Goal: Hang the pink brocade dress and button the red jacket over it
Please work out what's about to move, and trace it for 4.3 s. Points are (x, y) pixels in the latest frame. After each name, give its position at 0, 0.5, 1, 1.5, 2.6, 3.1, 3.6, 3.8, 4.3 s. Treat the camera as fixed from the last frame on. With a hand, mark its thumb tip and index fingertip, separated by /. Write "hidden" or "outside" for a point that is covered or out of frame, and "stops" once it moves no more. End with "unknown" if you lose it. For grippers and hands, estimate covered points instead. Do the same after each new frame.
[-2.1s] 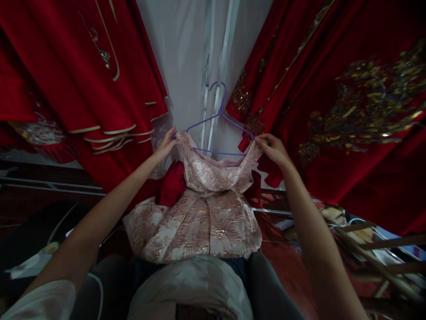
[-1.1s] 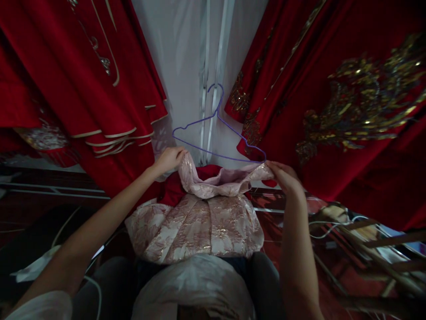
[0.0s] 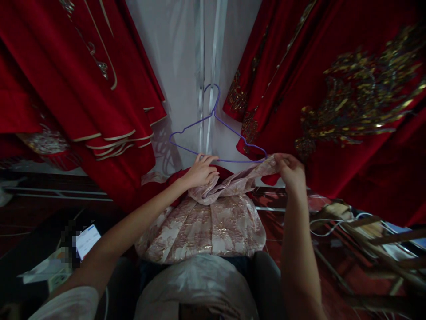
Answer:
pink brocade dress: (209, 212) (210, 213) (206, 203) stops
red jacket with jeweled buttons: (165, 183) (165, 183) (165, 183) (165, 183) hidden (170, 185) (160, 171) (159, 169) (158, 164)
left hand: (218, 173)/(216, 176) (224, 168)/(225, 171) (162, 142)/(164, 145) (160, 140)/(163, 144) unknown
right hand: (275, 155)/(274, 156) (247, 134)/(247, 137) (248, 134)/(251, 138) (247, 135)/(252, 139) (246, 135)/(252, 141) (247, 135)/(252, 141) (247, 135)/(254, 141) (248, 135)/(255, 140) (245, 137)/(253, 142)

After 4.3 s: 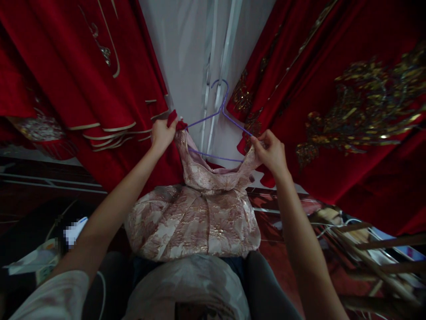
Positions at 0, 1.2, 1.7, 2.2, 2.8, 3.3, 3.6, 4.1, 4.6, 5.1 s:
pink brocade dress: (205, 204) (203, 224) stops
red jacket with jeweled buttons: (170, 162) (193, 153) (191, 151) (195, 149) (203, 146) (210, 146) (212, 147) (207, 151) stops
purple wire hanger: (220, 121) (221, 109) stops
left hand: (178, 120)/(173, 129) (203, 129)/(200, 129) (194, 128)/(192, 131) (194, 127)/(194, 128) (198, 128)/(196, 131) (201, 133)/(198, 133) (200, 136)/(197, 139) (199, 144)/(202, 141) (206, 166)/(206, 164) (209, 162)/(208, 159)
right hand: (251, 138)/(258, 144) (213, 151)/(211, 158) (214, 144)/(206, 142) (212, 145)/(211, 144) (235, 148)/(238, 143) (284, 146)/(279, 141) (267, 156)/(270, 151) (216, 142)/(219, 137) (220, 160)/(228, 150) (217, 160)/(214, 154)

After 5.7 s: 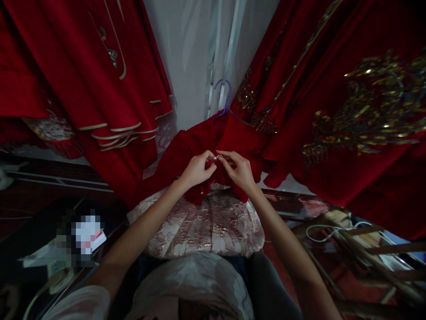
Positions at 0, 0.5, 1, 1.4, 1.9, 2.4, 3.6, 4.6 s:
left hand: (213, 165)/(216, 161) (217, 165)/(217, 163) (217, 164)/(218, 167) (218, 161)/(219, 161) (214, 160)/(216, 159) (218, 166)/(219, 157) (198, 178)/(195, 171) (197, 168)/(196, 163)
right hand: (222, 160)/(217, 153) (223, 159)/(217, 151) (221, 163)/(217, 150) (218, 178)/(223, 156) (217, 179)/(226, 160) (234, 173)/(235, 167) (204, 181)/(207, 177) (202, 166)/(201, 165)

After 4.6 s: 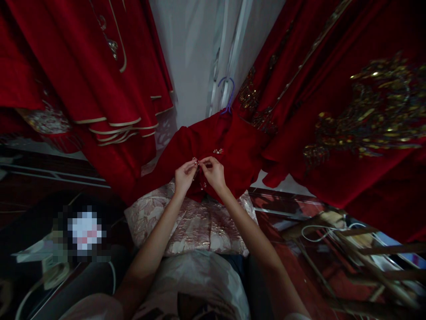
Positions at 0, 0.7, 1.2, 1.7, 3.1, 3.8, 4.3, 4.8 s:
left hand: (197, 166)/(197, 161) (195, 167)/(194, 164) (199, 197)/(199, 189) (203, 197)/(201, 190) (205, 190)/(205, 186) (197, 185)/(198, 183) (205, 190)/(204, 190) (203, 189)/(201, 189)
right hand: (203, 164)/(201, 163) (202, 163)/(201, 162) (206, 187)/(205, 186) (202, 190)/(205, 189) (209, 186)/(207, 184) (211, 182)/(209, 178) (209, 190)/(209, 185) (209, 190)/(208, 187)

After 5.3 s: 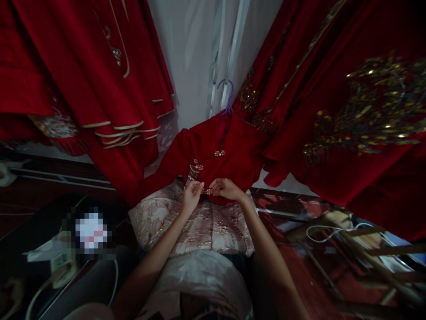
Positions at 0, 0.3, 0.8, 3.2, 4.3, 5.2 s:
pink brocade dress: (205, 226) (205, 226) (205, 226) (205, 226) (211, 202) (210, 211)
red jacket with jeweled buttons: (212, 155) (213, 155) (213, 155) (216, 137) (178, 173) (178, 173)
purple wire hanger: (228, 108) (228, 108) (228, 108) (228, 108) (228, 108) (231, 119)
left hand: (203, 183)/(202, 184) (197, 168)/(198, 167) (203, 169)/(201, 169) unknown
right hand: (211, 193)/(211, 189) (222, 198)/(219, 194) (220, 199)/(216, 195) (254, 127)/(260, 138) (273, 138)/(269, 138) (273, 161)/(266, 163)

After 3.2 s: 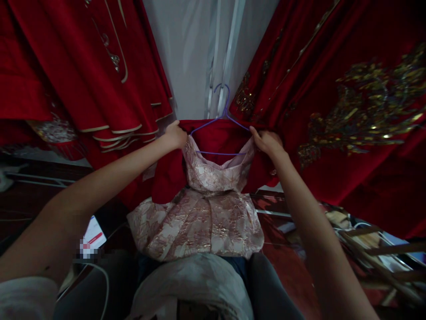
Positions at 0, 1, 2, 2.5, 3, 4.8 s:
red jacket with jeweled buttons: (212, 140) (174, 176) (174, 176) (174, 176) (174, 176) hidden
right hand: (249, 129)/(256, 140) (269, 140)/(265, 140) (268, 162)/(263, 165) (281, 159)/(278, 161) (260, 134)/(259, 138) (259, 136)/(258, 143)

